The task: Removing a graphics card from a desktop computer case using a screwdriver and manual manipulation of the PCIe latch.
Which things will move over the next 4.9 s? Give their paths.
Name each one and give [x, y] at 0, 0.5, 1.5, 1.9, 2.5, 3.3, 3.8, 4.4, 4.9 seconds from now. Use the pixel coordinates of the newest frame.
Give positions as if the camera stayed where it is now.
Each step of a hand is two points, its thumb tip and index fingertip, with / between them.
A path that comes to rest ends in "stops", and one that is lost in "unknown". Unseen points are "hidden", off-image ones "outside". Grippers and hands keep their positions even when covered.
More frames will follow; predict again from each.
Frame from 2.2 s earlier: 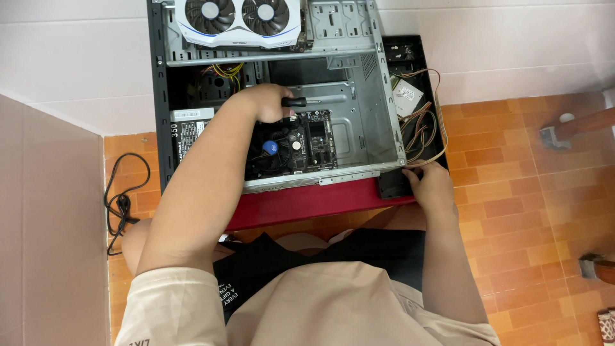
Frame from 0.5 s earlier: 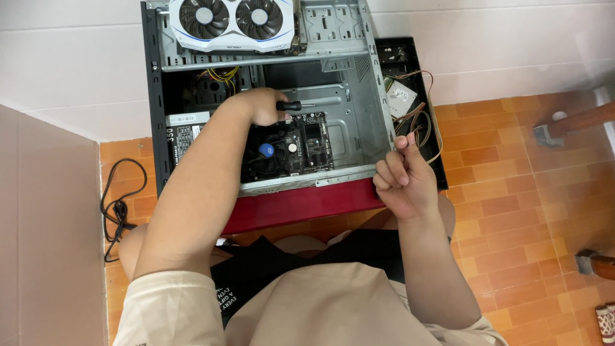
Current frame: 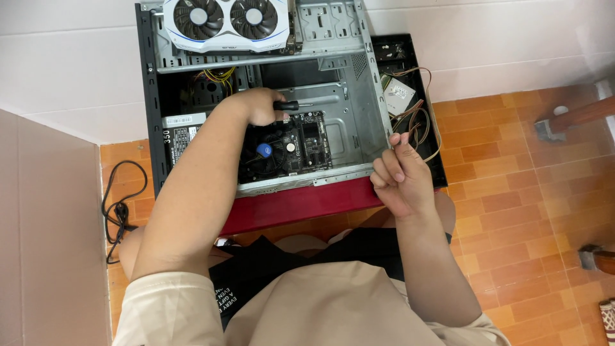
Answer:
black-handled screwdriver: [291, 106] [293, 100] [287, 96] [288, 97] [286, 95] [285, 109] [290, 132] [295, 139] [296, 149]
small silver screw: [401, 138] [363, 120] [314, 97] [314, 99] [312, 97] [307, 118] hidden hidden hidden
left hand: [285, 118]/[283, 105] [290, 112]/[287, 103] [282, 104]/[283, 97] [283, 105]/[283, 98] [282, 104]/[282, 94] [282, 119]/[283, 106] [286, 142]/[287, 127] [298, 160]/[300, 136] [298, 168]/[302, 147]
right hand: [409, 135]/[395, 140] [364, 75]/[353, 95] [315, 90]/[313, 101] [313, 91]/[313, 102] [311, 89]/[310, 101] [313, 121]/[310, 123] [310, 156]/[306, 157] [304, 174]/[311, 173] [313, 170]/[309, 166]

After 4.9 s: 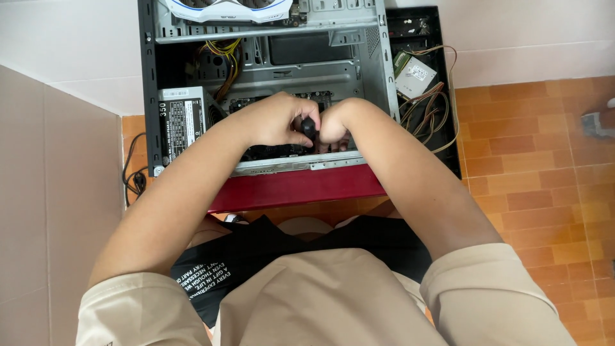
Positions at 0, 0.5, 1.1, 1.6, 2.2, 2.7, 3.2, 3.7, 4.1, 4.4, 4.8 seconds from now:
black-handled screwdriver: [308, 128] [308, 138] [304, 140] [305, 142] [310, 142] [304, 136] stops
left hand: [309, 149]/[315, 127] [308, 158]/[314, 139] [306, 161]/[315, 147] [307, 160]/[318, 148] [303, 158]/[319, 150] [307, 156]/[313, 141] [307, 157]/[311, 140] [308, 157]/[311, 143] [308, 156]/[310, 142] [310, 155]/[313, 138] [306, 156]/[322, 136]
right hand: [329, 152]/[325, 147] [326, 156]/[324, 151] [322, 158]/[326, 154] [321, 154]/[324, 156] [324, 135]/[292, 103] [310, 141]/[297, 109] [312, 146]/[302, 123] [311, 146]/[302, 120] [310, 145]/[304, 123] stops

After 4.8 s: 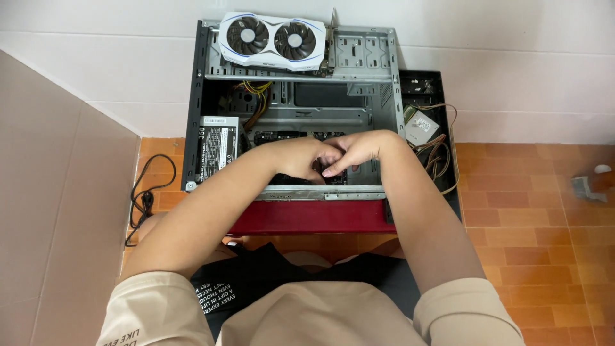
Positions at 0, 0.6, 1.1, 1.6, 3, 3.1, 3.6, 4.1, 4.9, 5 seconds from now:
left hand: [321, 187]/[336, 170] [321, 184]/[342, 171] [322, 183]/[341, 168] [326, 187]/[336, 166] [321, 183]/[330, 171] [323, 185]/[336, 166] [322, 182]/[349, 162] [323, 187]/[342, 169] [320, 184]/[345, 166] [321, 185]/[345, 162]

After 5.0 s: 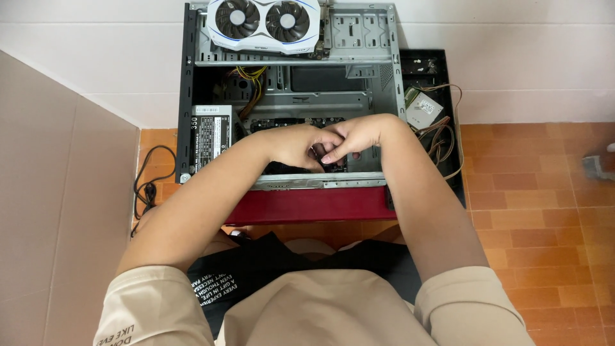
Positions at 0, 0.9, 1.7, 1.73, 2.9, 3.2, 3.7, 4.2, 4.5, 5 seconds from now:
left hand: [321, 175]/[345, 150] [324, 174]/[341, 154] [321, 175]/[340, 149] [321, 175]/[341, 150] [323, 176]/[325, 158] [321, 175]/[325, 162] [322, 176]/[328, 161] [321, 172]/[329, 160] [327, 174]/[321, 159] [326, 172]/[320, 162]
right hand: [325, 162]/[326, 151] [326, 161]/[324, 148] [324, 162]/[324, 147] [325, 162]/[323, 147] [326, 161]/[320, 142] [326, 161]/[320, 140] [324, 163]/[317, 139] [326, 163]/[317, 138] [328, 161]/[320, 134] [326, 160]/[319, 142]

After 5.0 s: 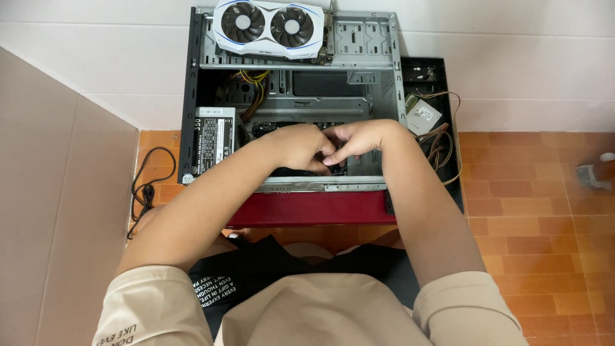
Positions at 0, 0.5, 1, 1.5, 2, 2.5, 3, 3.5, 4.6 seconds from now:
left hand: [328, 175]/[321, 166] [329, 175]/[324, 167] [335, 175]/[320, 163] [332, 167]/[318, 162] [327, 166]/[314, 162] stops
right hand: [327, 163]/[320, 145] [327, 165]/[326, 157] [327, 166]/[334, 165] [321, 164]/[328, 164] [323, 165]/[326, 166] [325, 164]/[327, 167] [327, 165]/[331, 168] [329, 164]/[336, 167] [324, 169]/[328, 159]

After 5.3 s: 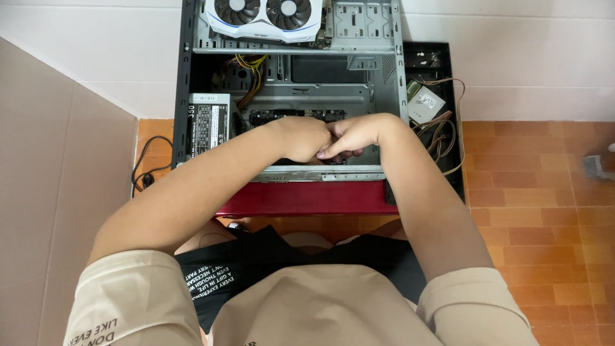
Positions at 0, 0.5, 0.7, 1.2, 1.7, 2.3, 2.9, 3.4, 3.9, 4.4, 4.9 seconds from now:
black-handled screwdriver: hidden [317, 144] [319, 126] [323, 106] [324, 112] stops
small silver screw: hidden hidden hidden hidden hidden hidden hidden hidden [443, 176] [410, 165] hidden
left hand: [322, 164]/[311, 155] [325, 162]/[308, 153] [325, 141]/[315, 133] [328, 118]/[319, 104] [328, 126]/[323, 109] [326, 128]/[322, 111] [325, 130]/[322, 112] [325, 131]/[324, 113] stops
right hand: [324, 157]/[328, 151] [325, 92]/[325, 105] [345, 70]/[347, 87] [435, 102]/[435, 97] [435, 193]/[428, 185] [424, 197]/[422, 190] [421, 190]/[421, 184] [424, 189]/[414, 189] [443, 172]/[435, 180] [417, 156]/[402, 171] [450, 171]/[439, 180]

